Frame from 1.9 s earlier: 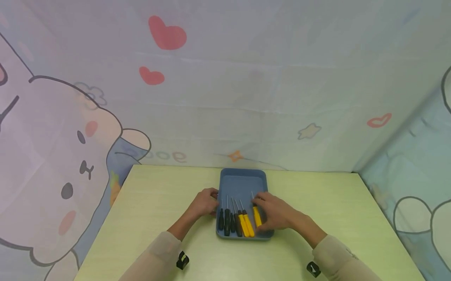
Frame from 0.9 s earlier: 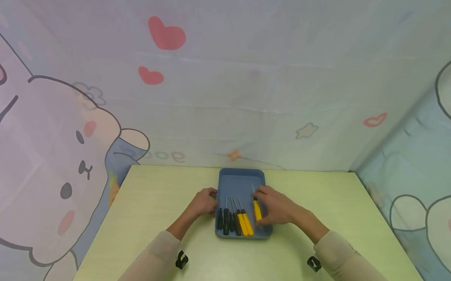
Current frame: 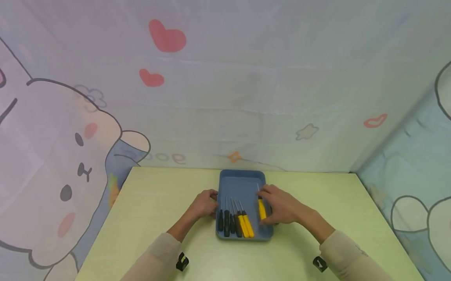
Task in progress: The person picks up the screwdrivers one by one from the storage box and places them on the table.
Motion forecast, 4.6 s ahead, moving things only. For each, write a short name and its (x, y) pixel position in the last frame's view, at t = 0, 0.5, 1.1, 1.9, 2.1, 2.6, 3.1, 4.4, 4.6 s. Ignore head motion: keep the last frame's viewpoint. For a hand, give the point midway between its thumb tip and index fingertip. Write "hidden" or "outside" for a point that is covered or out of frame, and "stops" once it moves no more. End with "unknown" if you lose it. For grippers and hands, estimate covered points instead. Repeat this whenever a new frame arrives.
yellow-handled screwdriver: (262, 208) (263, 206) (264, 205) (269, 204) (271, 203) (272, 203) (274, 204) stops
right hand: (255, 204) (256, 202) (258, 201) (262, 200) (263, 201) (265, 200) (266, 200) stops

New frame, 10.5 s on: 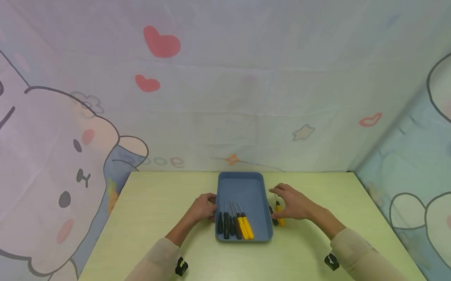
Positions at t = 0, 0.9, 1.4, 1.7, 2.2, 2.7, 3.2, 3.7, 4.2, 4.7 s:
right hand: (266, 200) (261, 201) (258, 203) (257, 204) (256, 208) (253, 210) (250, 213) (247, 216) (246, 217) (244, 218)

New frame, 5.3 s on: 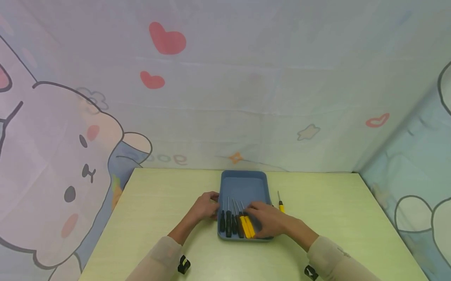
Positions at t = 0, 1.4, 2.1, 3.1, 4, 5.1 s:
yellow-handled screwdriver: (250, 225) (250, 224) (250, 224) (251, 223) (254, 217) (259, 215)
right hand: (245, 219) (244, 219) (244, 219) (245, 218) (250, 213) (255, 209)

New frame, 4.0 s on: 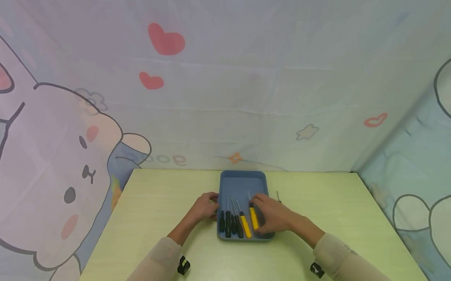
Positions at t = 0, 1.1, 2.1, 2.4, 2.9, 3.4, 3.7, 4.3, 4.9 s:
yellow-handled screwdriver: (254, 217) (259, 214) (265, 210) (268, 208) (272, 206) (277, 205) (280, 205) (289, 209) (290, 214)
right hand: (249, 212) (254, 209) (260, 205) (262, 204) (266, 202) (271, 202) (275, 201) (282, 205) (286, 211)

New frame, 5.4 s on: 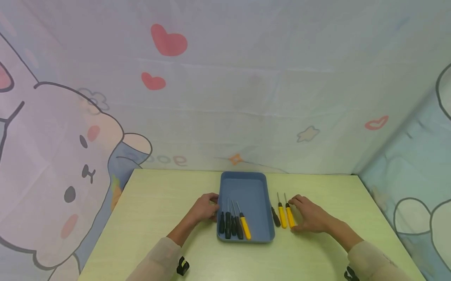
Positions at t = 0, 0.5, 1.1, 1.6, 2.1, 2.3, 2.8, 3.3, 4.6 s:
right hand: (284, 211) (283, 211) (281, 209) (276, 204) (268, 204) (265, 205) (258, 207) (251, 209) (242, 213)

